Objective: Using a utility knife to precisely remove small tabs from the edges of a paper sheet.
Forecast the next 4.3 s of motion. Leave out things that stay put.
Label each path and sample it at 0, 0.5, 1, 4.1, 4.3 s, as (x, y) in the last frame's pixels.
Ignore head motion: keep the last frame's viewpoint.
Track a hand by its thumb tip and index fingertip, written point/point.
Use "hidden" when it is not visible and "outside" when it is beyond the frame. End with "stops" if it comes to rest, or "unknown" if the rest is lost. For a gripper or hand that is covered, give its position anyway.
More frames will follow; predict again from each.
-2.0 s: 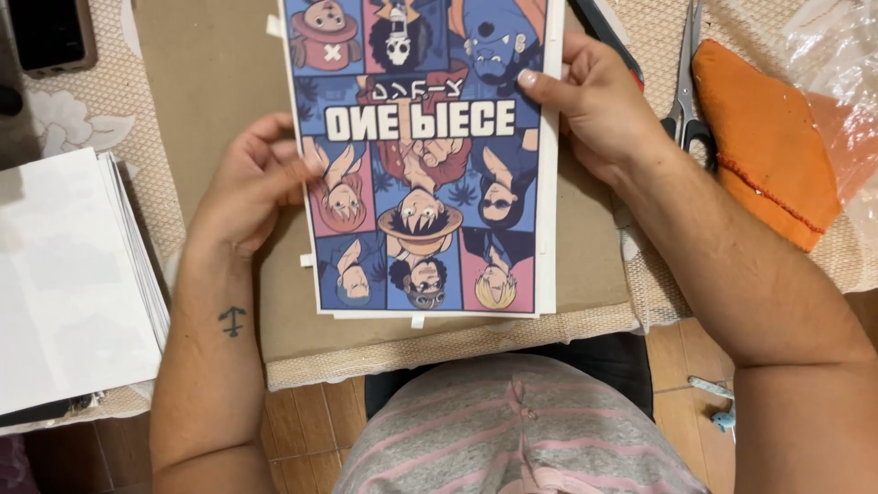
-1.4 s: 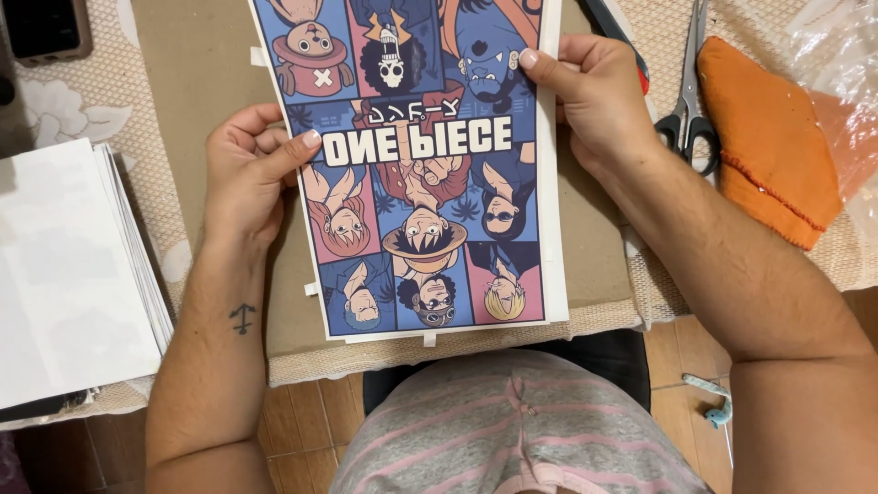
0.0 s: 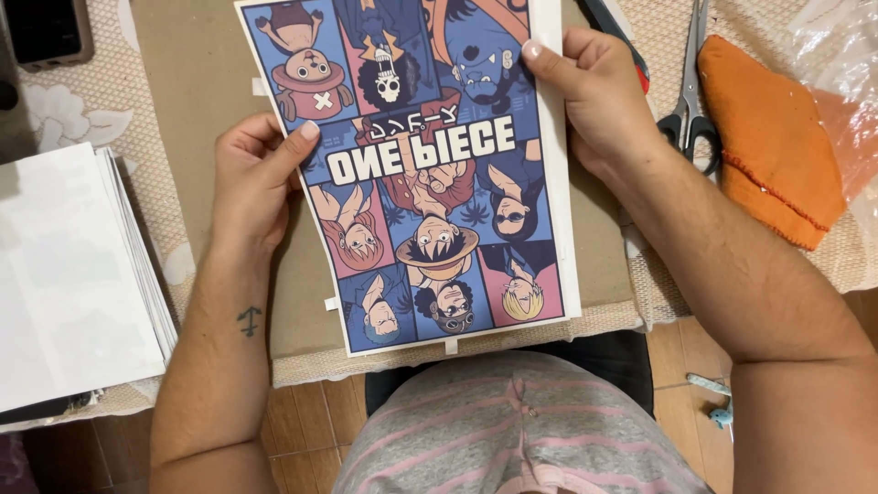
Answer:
One Piece printed sheet with white back: (418, 167) (407, 156) (412, 114) (379, 116) (329, 84)
plain white sheet: (560, 178) (556, 124) (558, 125) hidden hidden
left hand: (316, 130)/(310, 125) (302, 117)/(289, 125) (323, 149)/(305, 105) (311, 161)/(293, 123) (248, 157)/(225, 111)
right hand: (524, 50)/(522, 55) (596, 33)/(580, 54) (553, 103)/(538, 24) unknown

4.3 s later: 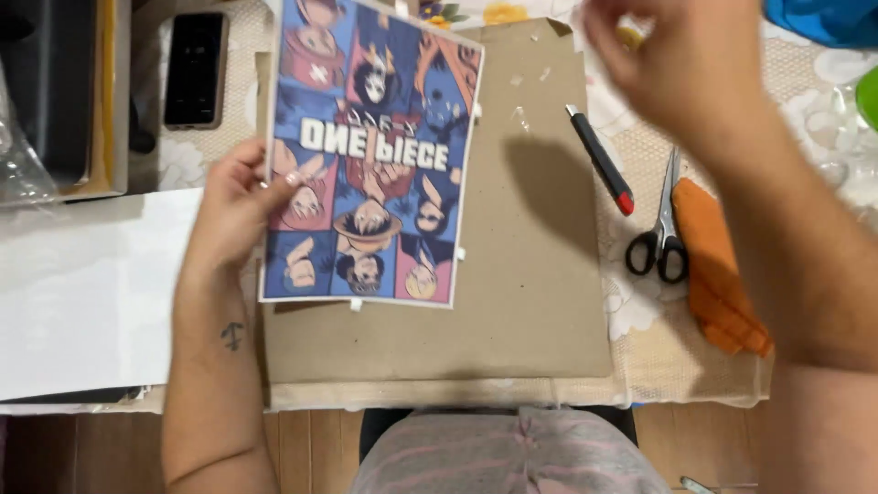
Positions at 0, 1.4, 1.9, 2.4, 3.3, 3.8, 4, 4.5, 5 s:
One Piece printed sheet with white back: (370, 158) (393, 220) (393, 223) (390, 222) (376, 202) stops
small white tape tab: hidden (465, 310) (467, 311) (464, 315) (447, 279) (450, 275) stops
left hand: (303, 181)/(300, 149) (402, 299)/(412, 288) (401, 299)/(410, 290) (408, 315)/(414, 298) (494, 357)/(456, 294) (495, 357)/(453, 293) (495, 356)/(453, 295) (498, 349)/(449, 285) (491, 344)/(449, 285)

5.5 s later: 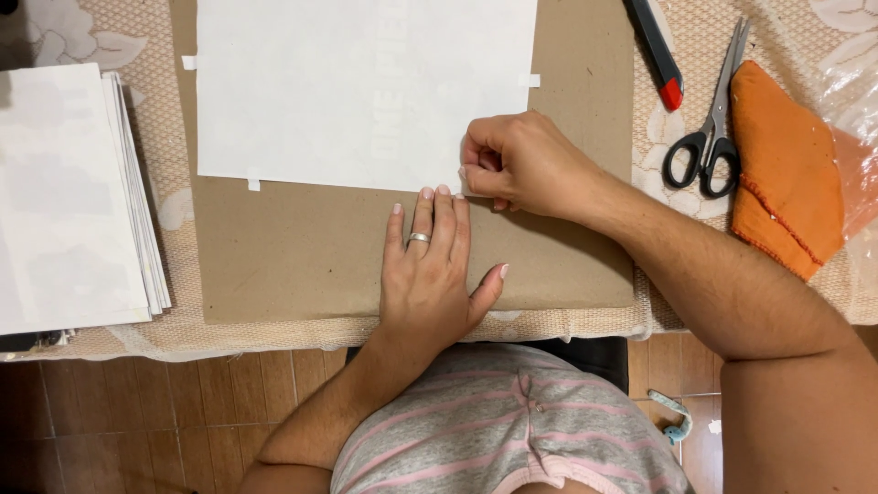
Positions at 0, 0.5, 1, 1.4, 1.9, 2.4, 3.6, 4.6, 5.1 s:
One Piece printed sheet with white back: (364, 80) (364, 80) (364, 80) (364, 80) (365, 79) (370, 78) (423, 105) (394, 95) (402, 94)
small white tape tab: (462, 173) (464, 153) (524, 35) outside hidden hidden hidden hidden hidden
small white tape tab: (534, 81) (534, 81) (534, 81) (534, 81) (534, 81) (534, 81) (534, 81) (534, 81) (426, 231)
left hand: (502, 265)/(461, 196) (503, 267)/(460, 197) (505, 266)/(463, 203) (506, 274)/(472, 230) (332, 265)/(332, 223) (275, 242)/(301, 214) (455, 315)/(406, 230) (380, 239)/(384, 239) (387, 237)/(394, 236)
right hand: (466, 174)/(475, 183) (477, 135)/(479, 147) unknown

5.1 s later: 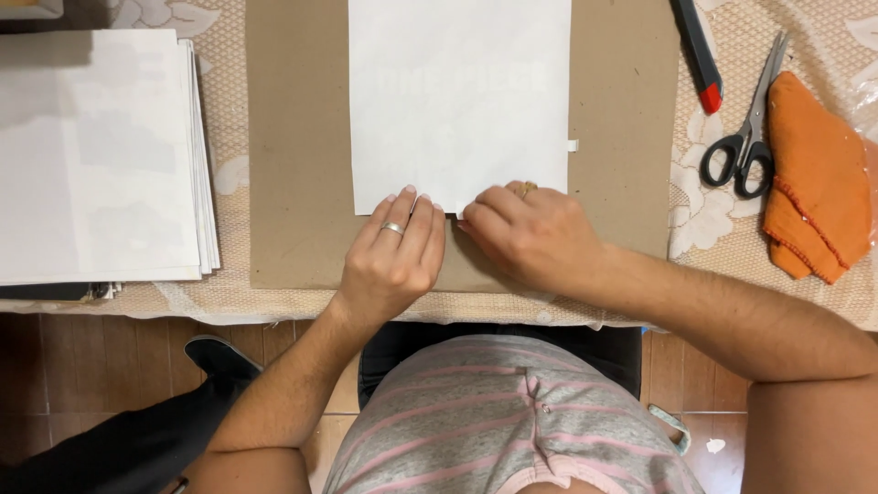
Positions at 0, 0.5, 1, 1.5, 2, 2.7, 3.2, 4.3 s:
small white tape tab: (460, 215) (450, 208) (453, 204) (454, 199) (456, 195) (458, 188) hidden (627, 29)
small white tape tab: (572, 145) (572, 145) (572, 145) (572, 145) (572, 145) (572, 145) (572, 145) (607, 124)
left hand: (431, 212)/(438, 211) (480, 256)/(453, 221) (477, 259)/(448, 226) (474, 257)/(448, 227) (472, 257)/(449, 228) (472, 258)/(450, 228) (465, 259)/(452, 232) (573, 183)/(570, 90)
right hand: (474, 226)/(474, 215) (460, 203)/(468, 214) (459, 196)/(470, 208) (461, 192)/(471, 206) (461, 190)/(468, 203) (467, 184)/(468, 196) (648, 9)/(641, 23) (579, 152)/(573, 146)

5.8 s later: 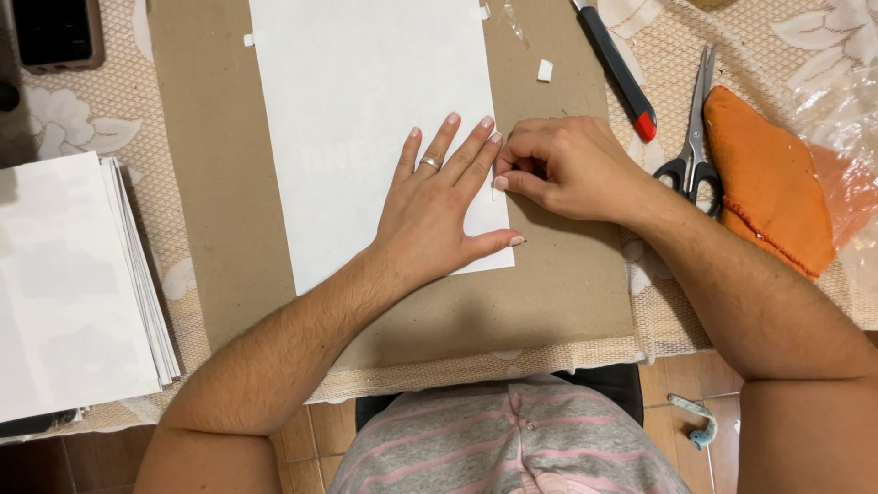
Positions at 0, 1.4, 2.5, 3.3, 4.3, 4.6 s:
One Piece printed sheet with white back: (377, 134) (377, 134) (358, 127) (329, 164) stops
small white tape tab: (497, 178) hidden (574, 80) stops
small white tape tab: (484, 12) (484, 12) hidden (438, 254) (444, 237) (443, 232)
left hand: (520, 238)/(497, 138) (518, 242)/(495, 143) (381, 321)/(397, 304) (448, 325)/(426, 257) stops
right hand: (499, 181)/(508, 178) (539, 34)/(499, 23) unknown

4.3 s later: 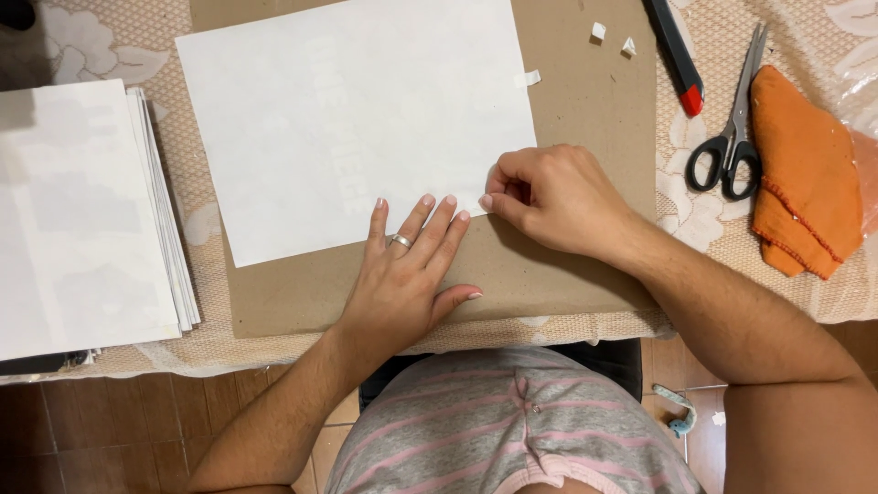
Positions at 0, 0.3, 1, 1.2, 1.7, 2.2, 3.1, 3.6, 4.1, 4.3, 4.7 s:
One Piece printed sheet with white back: (362, 121) (362, 121) (362, 121) (362, 121) (362, 121) (386, 89) (373, 78) stops
small white tape tab: (484, 200) (484, 195) (595, 92) stops
small white tape tab: (531, 78) (531, 78) (531, 78) (531, 78) (526, 70) (509, 180) (488, 191) (490, 184) (492, 177) (493, 173) (498, 159)
left hand: (481, 295)/(468, 218) (481, 295)/(467, 218) (478, 289)/(464, 220) (476, 286)/(463, 222) (473, 288)/(458, 227) (365, 221)/(370, 203) (483, 301)/(477, 205) stops
right hand: (492, 196)/(497, 204) (495, 191)/(498, 199) (612, 87)/(622, 102) (585, 114)/(598, 110) (547, 70)/(532, 74) (520, 191)/(519, 183) (503, 183)/(504, 185) (500, 174)/(505, 180) (499, 168)/(504, 176) (500, 165)/(505, 173) (510, 153)/(510, 159)

